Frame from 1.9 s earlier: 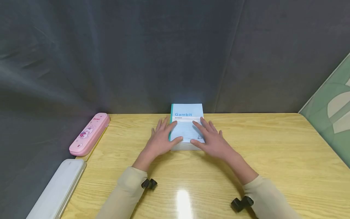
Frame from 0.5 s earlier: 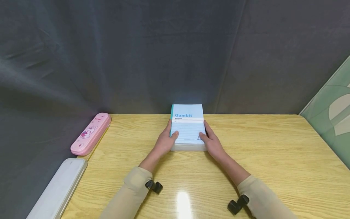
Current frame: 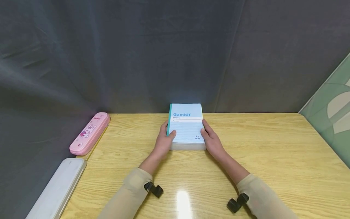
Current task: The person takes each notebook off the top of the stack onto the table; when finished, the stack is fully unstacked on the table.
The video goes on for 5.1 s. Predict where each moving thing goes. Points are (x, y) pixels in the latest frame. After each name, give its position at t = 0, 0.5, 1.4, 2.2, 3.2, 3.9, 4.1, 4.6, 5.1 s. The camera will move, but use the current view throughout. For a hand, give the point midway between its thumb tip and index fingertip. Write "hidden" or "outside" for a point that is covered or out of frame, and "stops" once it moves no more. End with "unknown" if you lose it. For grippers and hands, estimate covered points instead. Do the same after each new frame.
blue Gambit notebook: (185, 122) (184, 122) (174, 121) (158, 122) (140, 129) (133, 132) (131, 133) (125, 133) (122, 133)
left hand: (175, 124) (173, 125) (166, 125) (149, 127) (130, 132) (122, 135) (121, 136) (113, 137) (110, 138)

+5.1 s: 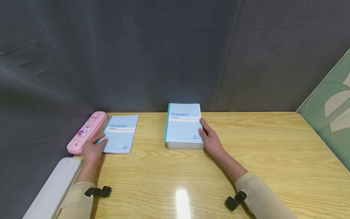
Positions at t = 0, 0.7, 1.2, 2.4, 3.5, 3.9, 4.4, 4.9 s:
left hand: (108, 137) (106, 138) (107, 134) (145, 131) (176, 123) (176, 124) (173, 124) (169, 124)

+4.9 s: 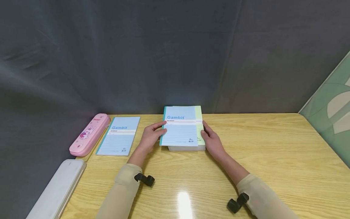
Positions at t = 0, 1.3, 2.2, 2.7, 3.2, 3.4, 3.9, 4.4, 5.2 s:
blue Gambit notebook: (179, 125) (168, 127) (155, 131) (153, 133) (151, 133) stops
green Gambit notebook: (198, 125) (198, 125) (198, 125) (198, 125) (198, 125) (198, 125) (198, 125) (198, 125) (178, 127)
left hand: (171, 125) (160, 127) (148, 132) (146, 133) (145, 133) (144, 133) (146, 130) (168, 126) (171, 129)

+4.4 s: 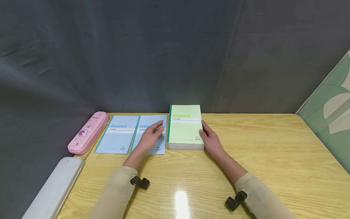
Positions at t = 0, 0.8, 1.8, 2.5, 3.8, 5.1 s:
green Gambit notebook: (185, 123) (182, 126) (183, 126) (185, 126) (196, 126) (215, 128)
right hand: (205, 125) (202, 127) (200, 124) (203, 123) (212, 122) (230, 124)

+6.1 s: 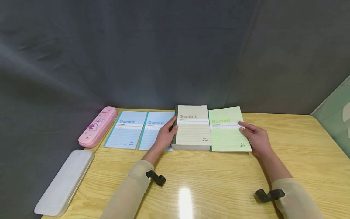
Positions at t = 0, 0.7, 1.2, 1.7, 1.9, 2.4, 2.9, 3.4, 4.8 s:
beige Gambit notebook: (192, 125) (192, 125) (192, 125) (192, 125) (192, 125) (190, 125) (192, 125) (197, 125) (218, 128)
right hand: (243, 125) (241, 129) (241, 127) (222, 125) (217, 123) (210, 122) (212, 122) (215, 121) (236, 122)

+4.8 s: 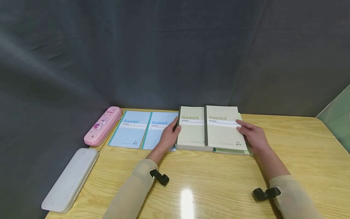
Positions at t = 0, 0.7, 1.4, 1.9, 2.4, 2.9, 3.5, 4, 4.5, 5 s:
beige Gambit notebook: (224, 127) (234, 128) (246, 130) (250, 131) (255, 133) (260, 133) (266, 134) stops
right hand: (240, 123) (251, 125) (262, 127) (265, 129) (271, 129) (278, 129) (285, 130) (287, 130) (285, 130) (284, 133)

